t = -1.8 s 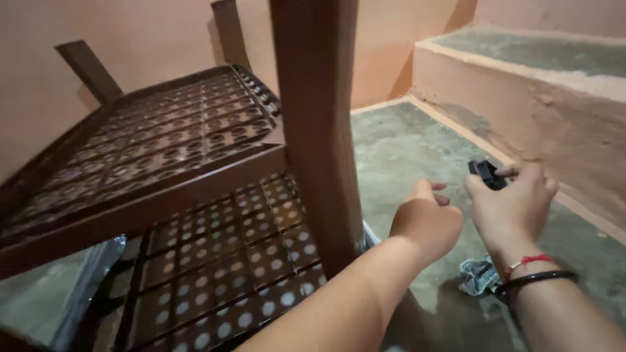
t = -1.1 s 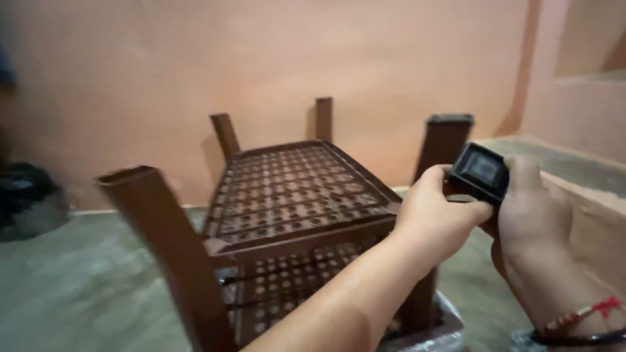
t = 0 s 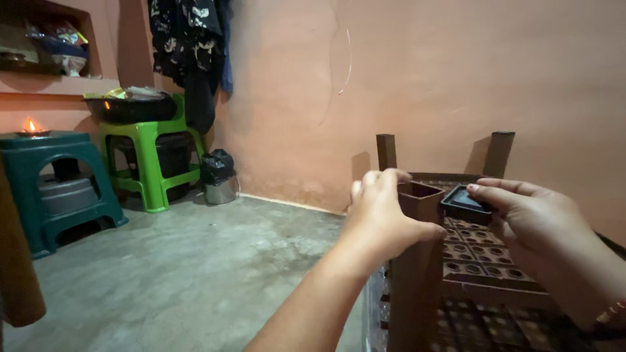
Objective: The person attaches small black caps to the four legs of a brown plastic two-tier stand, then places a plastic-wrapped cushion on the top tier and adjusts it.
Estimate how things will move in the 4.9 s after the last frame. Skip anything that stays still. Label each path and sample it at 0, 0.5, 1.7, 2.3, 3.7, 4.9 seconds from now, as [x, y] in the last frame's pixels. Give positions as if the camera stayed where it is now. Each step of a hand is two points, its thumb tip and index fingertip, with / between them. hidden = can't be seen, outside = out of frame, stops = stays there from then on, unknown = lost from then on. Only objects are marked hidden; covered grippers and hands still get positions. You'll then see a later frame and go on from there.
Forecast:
small black square cap: [468, 204] [443, 172] [398, 183] [401, 187] [395, 200] [411, 197]
left hand: [435, 234]/[400, 181] [437, 207]/[415, 177] [426, 214]/[413, 190] [422, 217]/[412, 196] [418, 228]/[412, 209] [392, 190]/[414, 197]
right hand: [484, 184]/[477, 183] [462, 162]/[456, 160] [413, 168]/[415, 175] [382, 176]/[384, 190] [351, 100]/[367, 115] [414, 185]/[396, 205]

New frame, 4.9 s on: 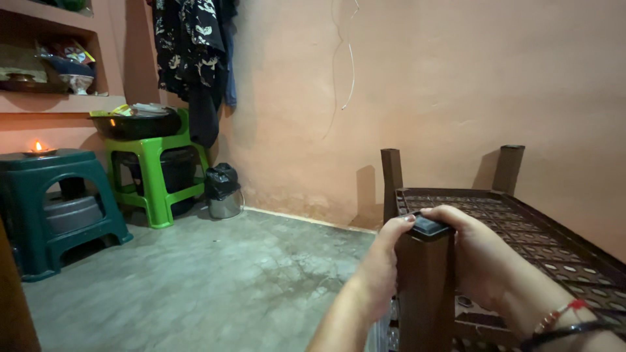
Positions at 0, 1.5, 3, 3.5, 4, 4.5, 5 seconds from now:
small black square cap: [427, 226] [416, 217] [410, 212] [414, 212] [420, 219] [417, 219] [407, 223]
left hand: [406, 219]/[430, 224] [397, 201]/[423, 212] [442, 209]/[440, 207] [441, 219]/[425, 201] [449, 236]/[401, 202] [395, 211]/[406, 212] [398, 214]/[398, 212]
right hand: [429, 211]/[410, 232] [430, 213]/[404, 234] [423, 256]/[412, 260] [395, 293]/[420, 274] [400, 305]/[429, 266] [422, 237]/[423, 200] [388, 243]/[405, 211]

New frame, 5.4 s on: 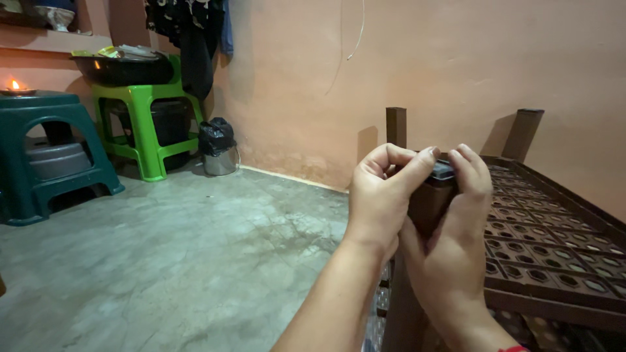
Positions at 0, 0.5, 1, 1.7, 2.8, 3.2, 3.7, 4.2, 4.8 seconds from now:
brown plastic two-tier stand: [504, 249] [504, 249] [504, 249] [532, 266] [620, 305] [623, 295] [578, 278] [577, 266] [572, 263]
small black square cap: [439, 171] [433, 166] [453, 170] [555, 212] outside outside outside outside outside
left hand: [425, 152]/[419, 161] [411, 159]/[426, 153] [415, 159]/[439, 158] [451, 171]/[484, 179] [493, 163]/[608, 217] [496, 178]/[579, 210] outside outside outside
right hand: [401, 210]/[457, 151] [397, 217]/[465, 169] [402, 219]/[469, 173] [463, 266]/[472, 219] [499, 310]/[565, 264] [541, 333]/[588, 264] outside outside outside

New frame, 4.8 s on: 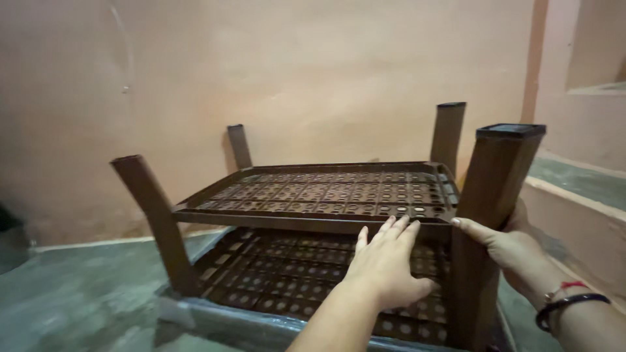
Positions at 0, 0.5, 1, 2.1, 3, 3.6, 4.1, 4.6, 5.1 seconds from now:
brown plastic two-tier stand: [318, 225] [318, 235] [318, 235] [318, 235] [318, 235] [293, 216] [277, 213] [243, 232] [2, 222]
small black square cap: hidden outside [617, 350] outside [366, 280] [177, 244] [187, 253] [160, 241] [57, 188]
left hand: [429, 288]/[412, 222] [504, 312]/[488, 281] [544, 350]/[538, 327] outside/[507, 336] [369, 254]/[378, 242] [227, 243]/[227, 224] [228, 262]/[226, 240] [220, 247]/[226, 228] [179, 195]/[186, 192]
right hand: [458, 222]/[479, 198] [501, 302]/[509, 285] outside/[581, 346] outside [406, 250]/[391, 260] [297, 227]/[298, 199] [305, 225]/[309, 206] [339, 235]/[351, 230] [312, 200]/[322, 194]

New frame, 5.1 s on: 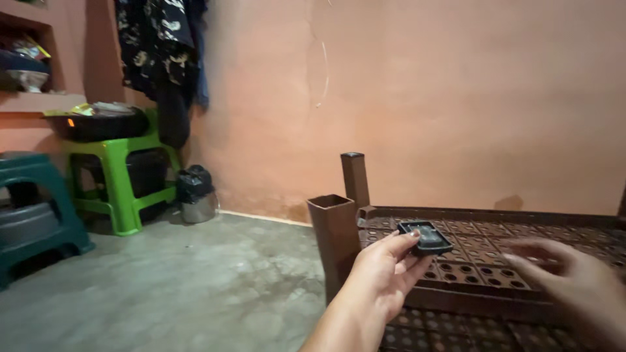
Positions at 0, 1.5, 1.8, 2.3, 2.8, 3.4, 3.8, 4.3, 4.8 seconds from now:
small black square cap: [424, 238] [314, 190] [318, 192] [319, 196] [327, 202] [330, 206] stops
left hand: [413, 235]/[416, 232] [355, 214]/[341, 190] [352, 212]/[330, 189] [353, 216]/[327, 194] [357, 214]/[325, 198] [354, 209]/[320, 194] [354, 210]/[319, 191] [360, 214]/[325, 200] [356, 212]/[329, 197]
right hand: [513, 260]/[518, 254] [333, 202]/[324, 195] [340, 203]/[331, 198] [341, 198]/[336, 199] [309, 183]/[318, 181] [314, 184]/[305, 179] [315, 189]/[316, 187] [311, 115]/[321, 138] [292, 172]/[320, 197]

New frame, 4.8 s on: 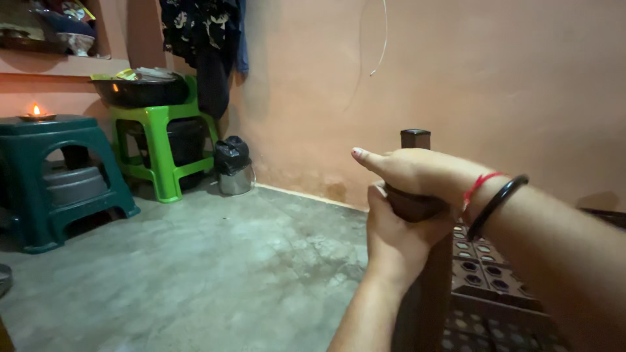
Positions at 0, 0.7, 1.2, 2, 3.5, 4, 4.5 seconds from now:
small black square cap: [413, 196] [410, 184] [422, 190] [415, 179] [423, 184] [420, 183] [425, 186]
left hand: [453, 211]/[412, 188] [443, 215]/[421, 182] [395, 182]/[408, 186] [441, 193]/[432, 179] [455, 200]/[416, 180] [402, 178]/[417, 183] [410, 170]/[412, 166]
right hand: [362, 154]/[389, 185] [424, 168]/[401, 183] [428, 177]/[408, 188] [420, 225]/[399, 222] [422, 231]/[399, 228] [425, 232]/[404, 221] [425, 234]/[405, 225]

